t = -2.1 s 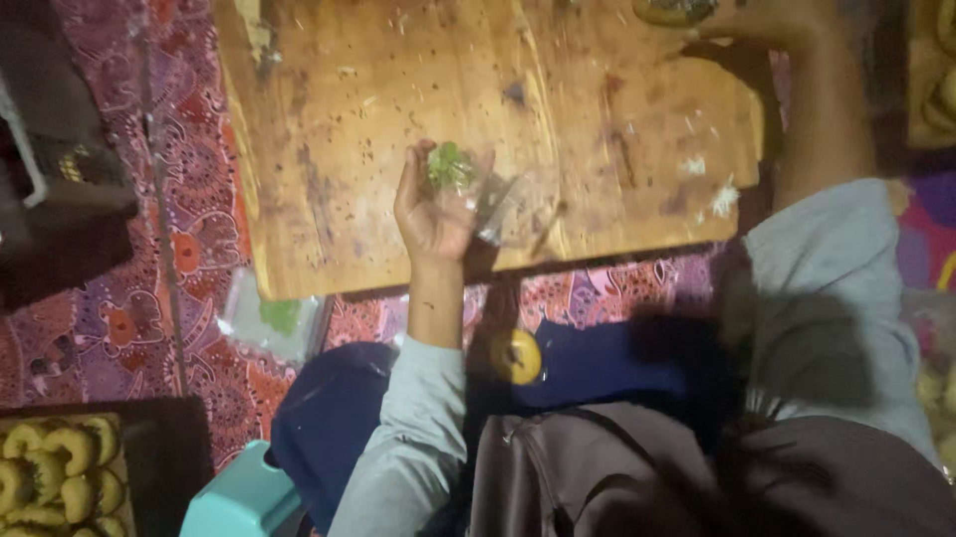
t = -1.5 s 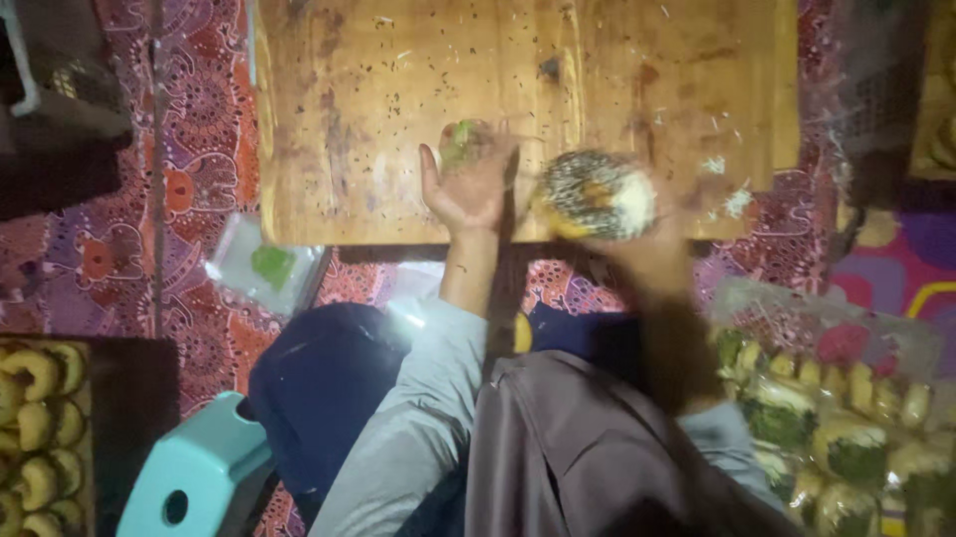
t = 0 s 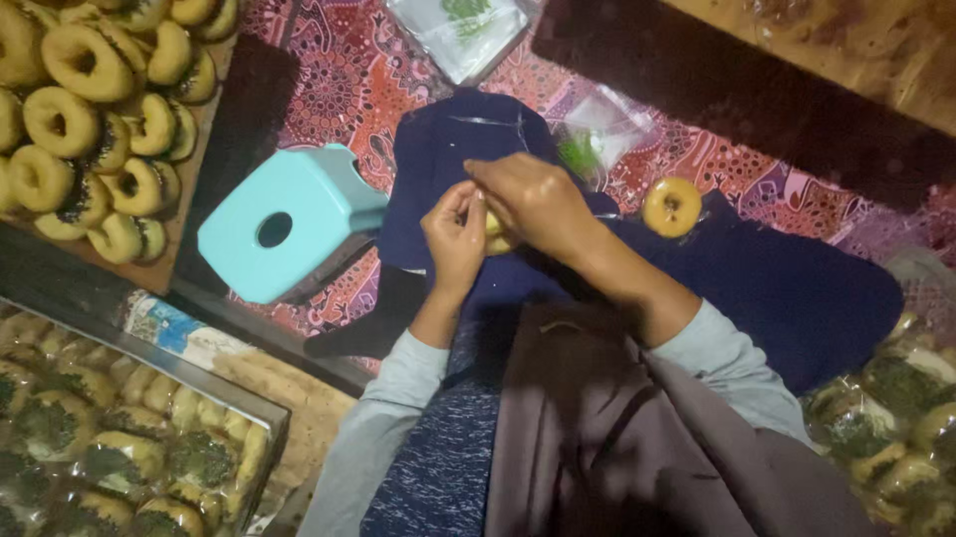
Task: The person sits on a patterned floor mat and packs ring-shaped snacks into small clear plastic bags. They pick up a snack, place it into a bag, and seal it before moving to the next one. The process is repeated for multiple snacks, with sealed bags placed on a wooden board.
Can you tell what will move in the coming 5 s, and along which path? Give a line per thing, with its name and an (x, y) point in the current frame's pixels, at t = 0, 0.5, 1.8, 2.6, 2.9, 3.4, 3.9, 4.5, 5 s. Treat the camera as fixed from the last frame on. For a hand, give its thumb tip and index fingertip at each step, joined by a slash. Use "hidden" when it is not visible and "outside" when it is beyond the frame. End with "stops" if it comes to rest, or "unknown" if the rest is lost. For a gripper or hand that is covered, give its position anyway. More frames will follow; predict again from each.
bagged ring donut: (672, 207) (672, 207) (672, 207) (743, 172) (787, 151) (782, 482) (883, 394) hidden hidden
ring donut with sprinkles: (496, 227) (505, 191) (555, 155) (679, 186) (781, 188) (811, 472) (914, 395) hidden hidden
clear bag with green logo: (494, 221) (506, 195) (551, 159) (681, 193) (781, 188) (811, 472) (914, 395) hidden hidden
clear bag with green logo: hidden hidden hidden hidden hidden hidden (602, 106) (746, 97) outside
left hand: (477, 187)/(481, 179) (448, 144)/(461, 123) (522, 177)/(518, 184) (675, 167)/(674, 165) (774, 216)/(796, 151) (683, 157)/(699, 141) (605, 84)/(600, 83) (755, 38)/(776, 15) outside
right hand: (490, 188)/(475, 158) (508, 192)/(506, 159) (576, 153)/(594, 132) (767, 145)/(752, 139) (835, 216)/(821, 192) (757, 461)/(808, 491) (868, 354)/(911, 356) (792, 85)/(840, 33) outside

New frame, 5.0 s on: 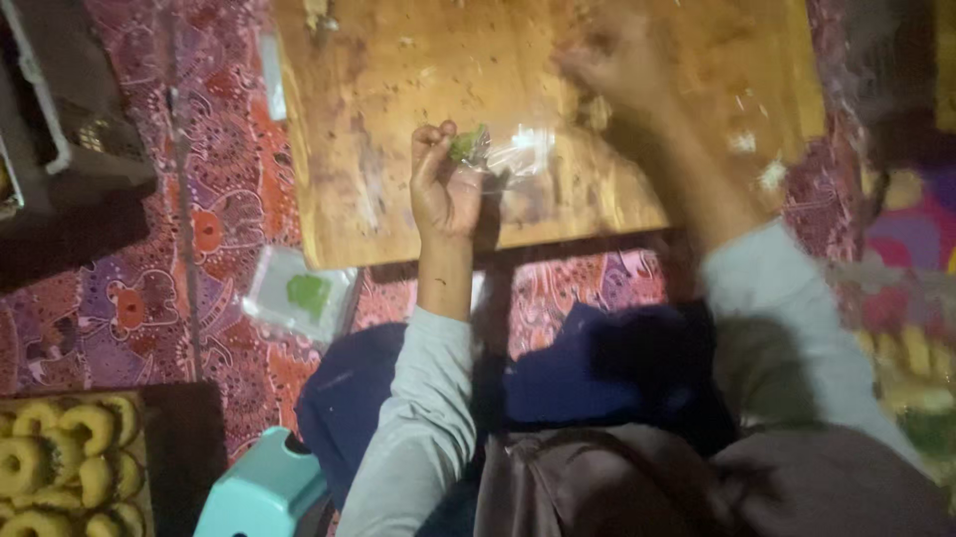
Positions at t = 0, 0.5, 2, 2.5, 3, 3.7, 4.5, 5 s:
ring donut with sprinkles: hidden hidden (425, 458) (423, 434) (401, 415) (591, 322) (586, 330) (583, 335)
clear bag with green logo: (493, 154) (416, 116) (425, 458) (420, 434) (401, 415) (591, 322) (587, 331) (584, 337)
clear bag with green logo: hidden hidden hidden hidden hidden (500, 296) (465, 317) (469, 161)
left hand: (440, 141)/(431, 135) (379, 131)/(395, 116) (390, 429)/(393, 415) (392, 443)/(383, 427) (374, 435)/(385, 437) (476, 299)/(480, 287) (475, 310)/(475, 294) (422, 143)/(420, 141)

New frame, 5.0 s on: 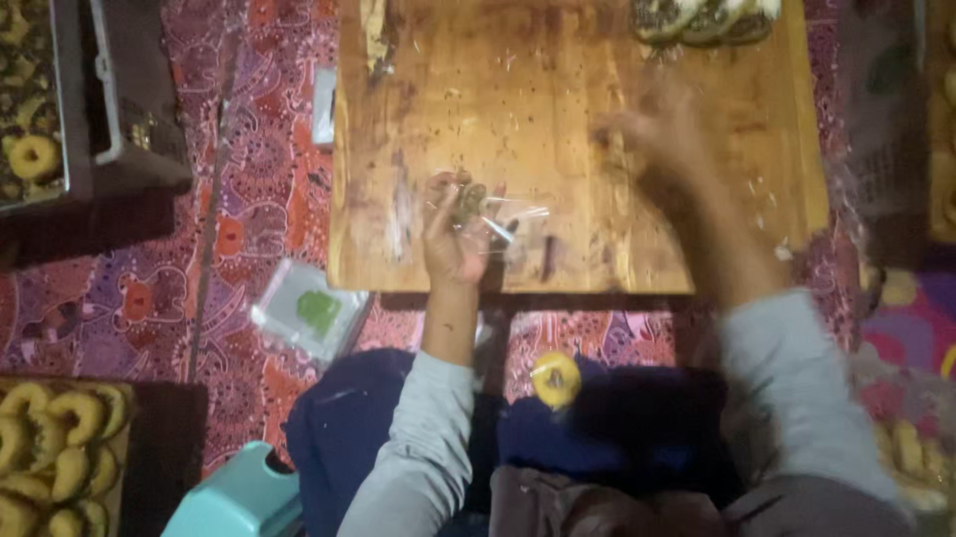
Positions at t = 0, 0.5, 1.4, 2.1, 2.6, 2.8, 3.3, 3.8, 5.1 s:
ring donut with sprinkles: (556, 379) (556, 379) (556, 379) (556, 379) (556, 379) (556, 379) (556, 379) (556, 379) (582, 386)
ring donut with sprinkles: (665, 18) (586, 125) (452, 309) outside (395, 494) (401, 510) (415, 479) (362, 433) (680, 434)
clear bag with green logo: (556, 379) (556, 379) (556, 379) (556, 379) (556, 379) (556, 379) (556, 379) (556, 379) (580, 391)
clear bag with green logo: (493, 218) (450, 170) (457, 320) (376, 536) (389, 489) (402, 508) (410, 474) (361, 439) (679, 442)
left hand: (453, 194)/(451, 192) (405, 176)/(423, 154) (486, 357)/(479, 340) (359, 502)/(363, 485) (359, 520)/(349, 494) (338, 485)/(358, 456) (364, 476)/(380, 463) (328, 481)/(337, 486) (561, 376)/(575, 363)

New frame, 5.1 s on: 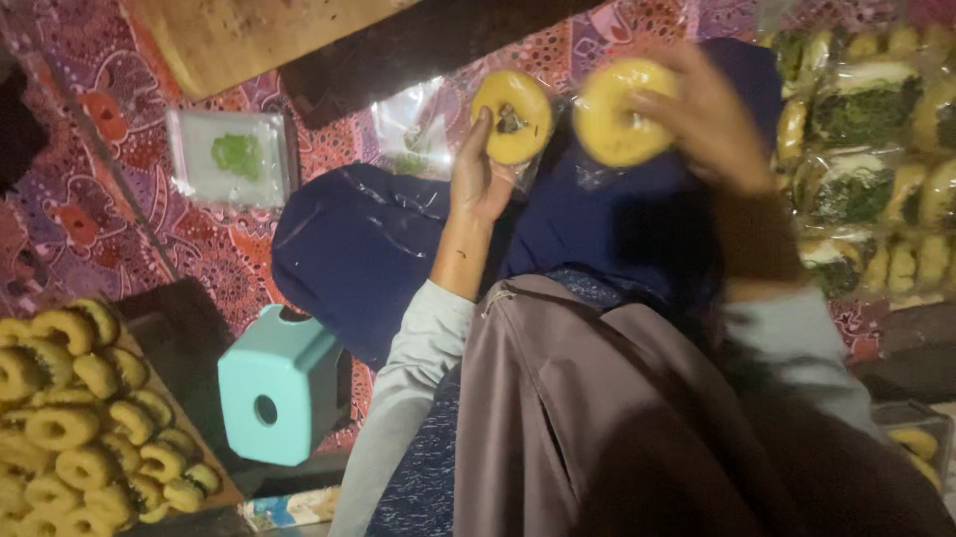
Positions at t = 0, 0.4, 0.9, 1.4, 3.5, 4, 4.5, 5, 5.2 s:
ring donut with sprinkles: (511, 116) (552, 128) (479, 160) (373, 316) (822, 200) (783, 263) (837, 258) (865, 303) hidden
ring donut with sprinkles: (624, 112) (714, 172) (714, 172) (714, 172) (852, 220) (895, 278) (948, 278) hidden hidden
clear bag with green logo: (511, 122) (552, 131) (479, 161) (371, 317) (824, 201) (783, 263) (838, 258) (865, 303) hidden
clear bag with green logo: (621, 119) (714, 172) (714, 172) (714, 172) (850, 220) (895, 278) (948, 278) hidden hidden
left hand: (482, 113)/(498, 94) (536, 124)/(534, 103) (470, 160)/(458, 136) (341, 312)/(341, 289) (791, 242)/(869, 223) (751, 271)/(739, 241) (799, 260)/(780, 257) (773, 235)/(763, 234) (665, 181)/(661, 171)
right hand: (627, 105)/(634, 67) (603, 142)/(613, 111) (514, 165)/(516, 149) (371, 304)/(356, 297) (875, 196)/(834, 170) (897, 284)/(929, 304) (854, 258)/(898, 244) (849, 239)/(864, 231) (883, 246)/(893, 238)

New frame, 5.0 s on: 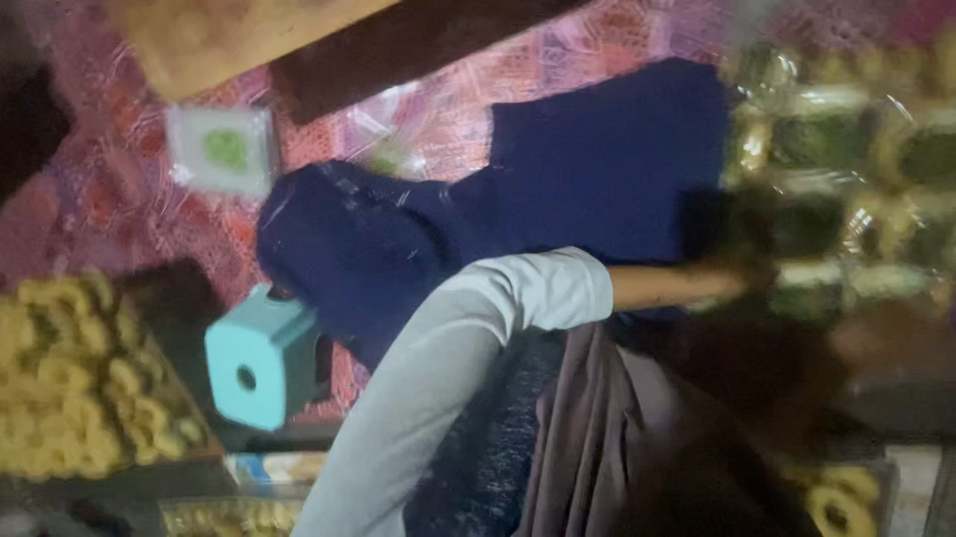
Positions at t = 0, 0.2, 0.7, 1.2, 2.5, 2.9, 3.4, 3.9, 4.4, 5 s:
ring donut with sprinkles: hidden hidden hidden hidden hidden hidden outside (212, 110) (337, 299) (346, 293)
clear bag with green logo: hidden hidden (405, 148) (379, 169) outside outside outside (206, 118) (333, 291) (340, 287)
left hand: (719, 223)/(713, 221) (586, 173)/(586, 163) (359, 133)/(357, 133) (304, 147)/(307, 144) outside outside (167, 3)/outside (298, 164)/(262, 153) (288, 296)/(283, 288) (305, 306)/(308, 295)
right hand: (787, 224)/(805, 215) (813, 229)/(827, 221) (408, 121)/(397, 98) (379, 107)/(388, 118) unknown

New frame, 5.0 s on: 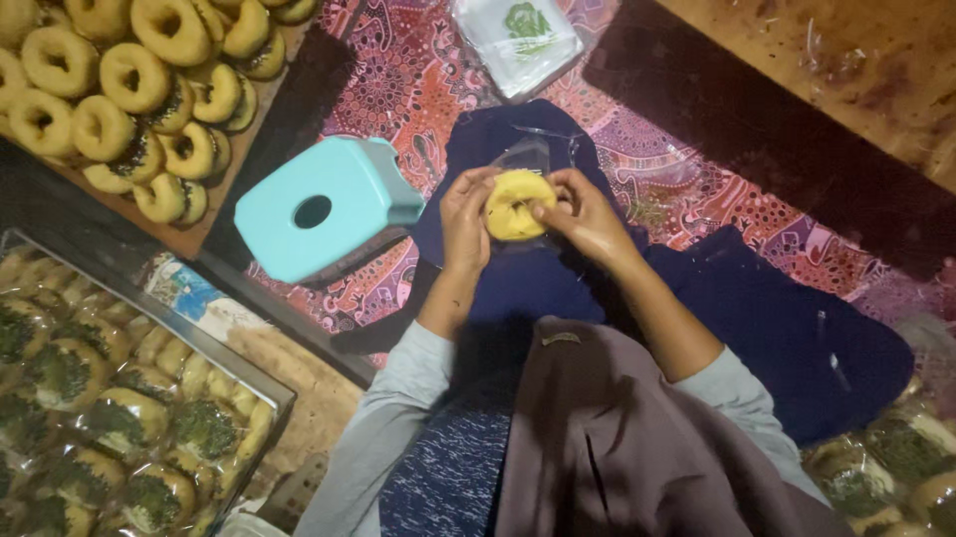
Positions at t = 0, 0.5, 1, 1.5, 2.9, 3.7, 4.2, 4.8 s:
ring donut with sprinkles: (518, 206) (511, 222) (512, 234) (509, 201) (725, 193) (726, 212) stops
clear bag with green logo: (520, 197) (511, 219) (512, 234) (513, 196) (725, 193) (726, 212) stops
clear bag with green logo: hidden hidden hidden hidden (676, 134) (760, 169) (926, 6) outside
left hand: (489, 178)/(497, 172) (488, 170)/(505, 172) (493, 178)/(504, 173) (482, 178)/(490, 166) (663, 130)/(655, 95) (784, 154)/(790, 152) outside outside
right hand: (529, 212)/(534, 188) (531, 186)/(536, 178) (525, 199)/(522, 188) (556, 155)/(555, 138) (765, 187)/(766, 179) (777, 167)/(805, 138) outside outside

